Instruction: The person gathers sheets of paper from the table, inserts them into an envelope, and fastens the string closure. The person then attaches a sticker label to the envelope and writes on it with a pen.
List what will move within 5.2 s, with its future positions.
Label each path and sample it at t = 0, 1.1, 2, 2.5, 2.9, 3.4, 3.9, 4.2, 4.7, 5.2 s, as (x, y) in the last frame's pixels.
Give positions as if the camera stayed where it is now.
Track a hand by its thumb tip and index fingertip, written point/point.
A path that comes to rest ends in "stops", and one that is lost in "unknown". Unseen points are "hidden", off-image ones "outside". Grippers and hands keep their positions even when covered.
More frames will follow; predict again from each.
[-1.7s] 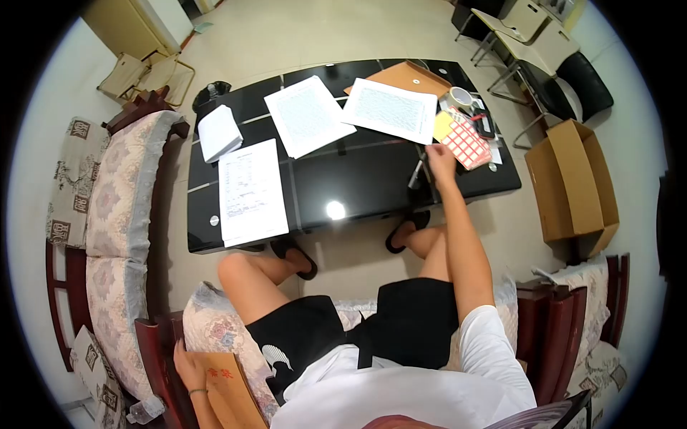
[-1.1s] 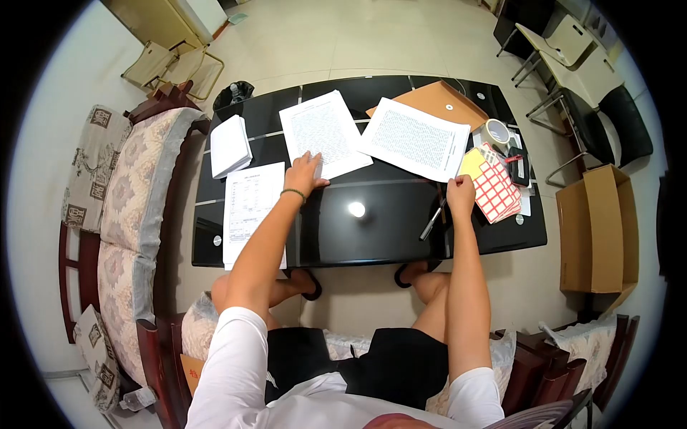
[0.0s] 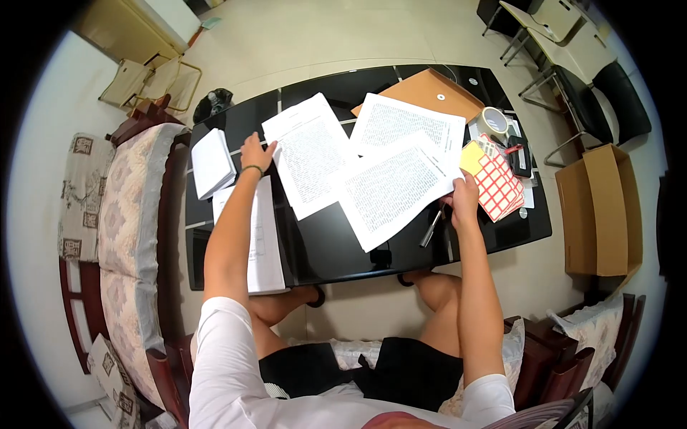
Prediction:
stack of printed sheets: (311, 154) (297, 142) (234, 164) (254, 180) (263, 186) (268, 175) (292, 197) (295, 203) (318, 218) (283, 163)
printed text sheets: (395, 191) (370, 183) (335, 193) (348, 210) (368, 232) (343, 174) (366, 203) (370, 233) (377, 242) hidden
left hand: (275, 143)/(253, 133) (269, 121)/(264, 114) (236, 192)/(225, 174) (232, 187)/(228, 177) (242, 198)/(231, 185) (269, 195)/(273, 191) (281, 198)/(284, 199) (291, 201)/(293, 197) (304, 210)/(300, 196) (262, 189)/(255, 180)
right hand: (456, 178)/(451, 168) (426, 172)/(430, 162) (382, 172)/(380, 156) (400, 180)/(384, 149) (402, 182)/(396, 171) (391, 183)/(393, 170) (420, 177)/(415, 161) (405, 186)/(396, 176) (370, 175)/(392, 149) (334, 187)/(342, 175)

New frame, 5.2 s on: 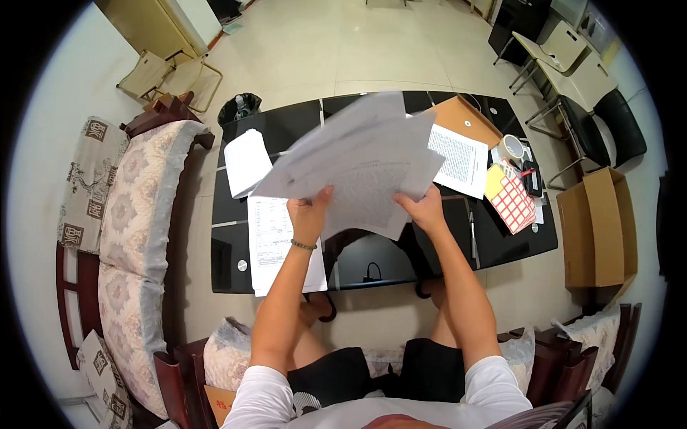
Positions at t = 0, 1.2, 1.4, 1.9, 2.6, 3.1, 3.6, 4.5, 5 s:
stack of printed sheets: (354, 166) (379, 202) (377, 184) (382, 182) (349, 186) (355, 194) (350, 197) (372, 220) (356, 189)
printed text sheets: (457, 160) (457, 160) (457, 160) (457, 160) (457, 160) (446, 153) (445, 149) (421, 229) (403, 210)
left hand: (330, 188)/(321, 179) (348, 206)/(340, 187) (353, 201)/(342, 187) (356, 205)/(346, 193) (329, 199)/(325, 191) (333, 205)/(331, 195) (326, 208)/(325, 198) (349, 218)/(351, 216) (332, 194)/(327, 194)
right hand: (396, 194)/(402, 184) (408, 196)/(426, 176) (406, 200)/(419, 185) (404, 189)/(407, 178) (455, 177)/(460, 183) (461, 175)/(469, 177) (475, 166)/(474, 161) (417, 188)/(411, 188) (415, 187)/(413, 180)

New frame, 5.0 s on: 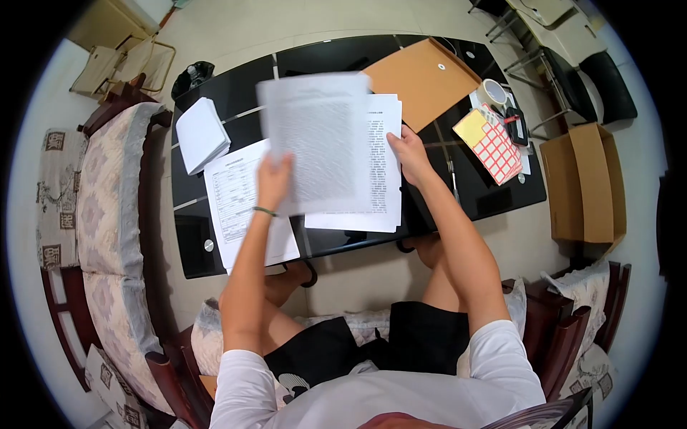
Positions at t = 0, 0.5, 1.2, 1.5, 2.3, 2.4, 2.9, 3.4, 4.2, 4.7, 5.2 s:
stack of printed sheets: (317, 145) (245, 125) (280, 133) (352, 173) (366, 180) (364, 179) (355, 133) (369, 128) (249, 120) (229, 129) (235, 125)
printed text sheets: (374, 163) (368, 161) (388, 164) (403, 178) (403, 131) (400, 126) hidden hidden hidden hidden hidden
brown string-tie envelope: (422, 82) (422, 82) (422, 82) (422, 82) (422, 82) (422, 82) (422, 82) (422, 82) (413, 82) (370, 173) (374, 168)
left hand: (290, 154)/(285, 155) (225, 150)/(229, 139) (260, 152)/(267, 146) (327, 173)/(326, 170) (345, 189)/(317, 171) (345, 189)/(315, 168) (313, 162)/(312, 151) (321, 162)/(318, 153) (251, 156)/(249, 158) (236, 159)/(237, 150) (241, 159)/(241, 148)
right hand: (385, 137)/(382, 129) (406, 133)/(403, 127) (421, 135)/(428, 129) (398, 133)/(403, 132) (389, 141)/(392, 140) (388, 139)/(390, 135) (400, 142)/(403, 117) (375, 143)/(379, 124) (383, 146)/(405, 122) (371, 265)/(377, 240) (396, 152)/(421, 128)

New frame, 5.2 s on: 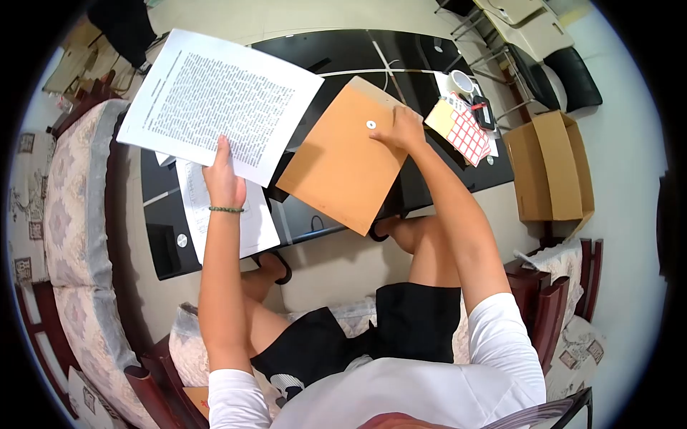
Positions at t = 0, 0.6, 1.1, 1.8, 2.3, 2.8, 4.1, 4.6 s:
stack of printed sheets: (218, 104) (176, 101) hidden outside outside outside outside outside
brown string-tie envelope: (349, 154) (371, 158) (377, 381) outside outside outside outside outside
left hand: (224, 137)/(222, 129) (184, 149)/(184, 133) outside/(228, 419) outside outside outside outside outside
right hand: (372, 136)/(396, 113) (415, 133)/(426, 123) (438, 363)/(414, 350) (429, 416)/(434, 413) outside outside outside outside

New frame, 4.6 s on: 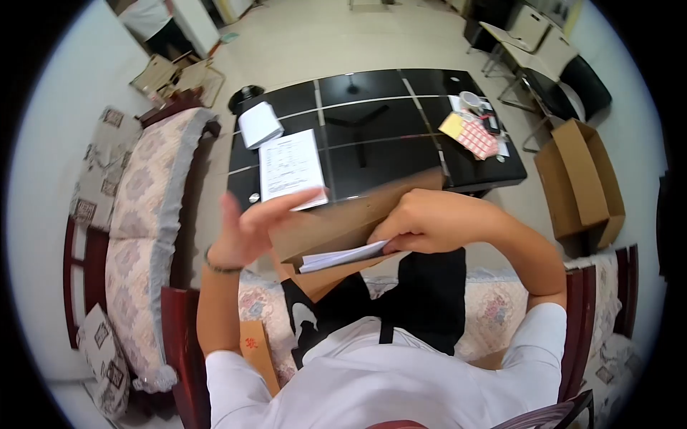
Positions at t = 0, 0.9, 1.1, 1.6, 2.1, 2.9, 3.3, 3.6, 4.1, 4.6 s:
stack of printed sheets: (343, 257) (393, 202) (418, 186) hidden hidden hidden hidden hidden hidden hidden
brown string-tie envelope: (349, 236) (399, 240) (403, 226) (432, 261) (418, 274) (420, 263) (420, 247) (421, 232) stops
left hand: (212, 189)/(317, 193) (363, 237)/(364, 236) (354, 218)/(357, 212) (403, 225)/(410, 222) (400, 198)/(404, 204) (406, 209)/(411, 208) (388, 197)/(395, 196) (382, 197)/(393, 195) (379, 195)/(398, 194) (379, 198)/(401, 197)
right hand: (395, 252)/(383, 250) (424, 206)/(419, 198) (460, 182)/(454, 164) (477, 213)/(469, 203) (461, 238)/(451, 226) (419, 205)/(414, 204) (425, 199)/(438, 194) (422, 226)/(424, 223) (440, 235)/(433, 227) (464, 204)/(462, 202)

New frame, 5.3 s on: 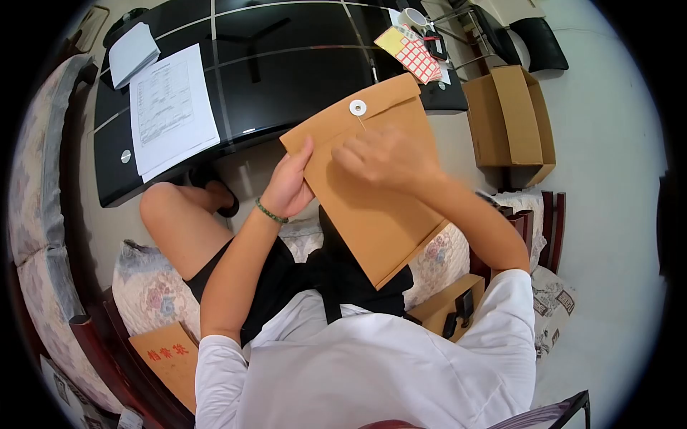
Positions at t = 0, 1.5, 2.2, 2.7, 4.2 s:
brown string-tie envelope: (367, 182) (365, 202) (372, 214) (383, 224) (369, 226)
left hand: (306, 135)/(330, 130) (310, 144)/(327, 144) (316, 147)/(330, 146) (343, 156)/(334, 150) outside/(193, 420)
right hand: (358, 160)/(350, 153) (352, 148)/(356, 141) (404, 144)/(412, 146) (379, 141)/(386, 141) (360, 144)/(368, 146)

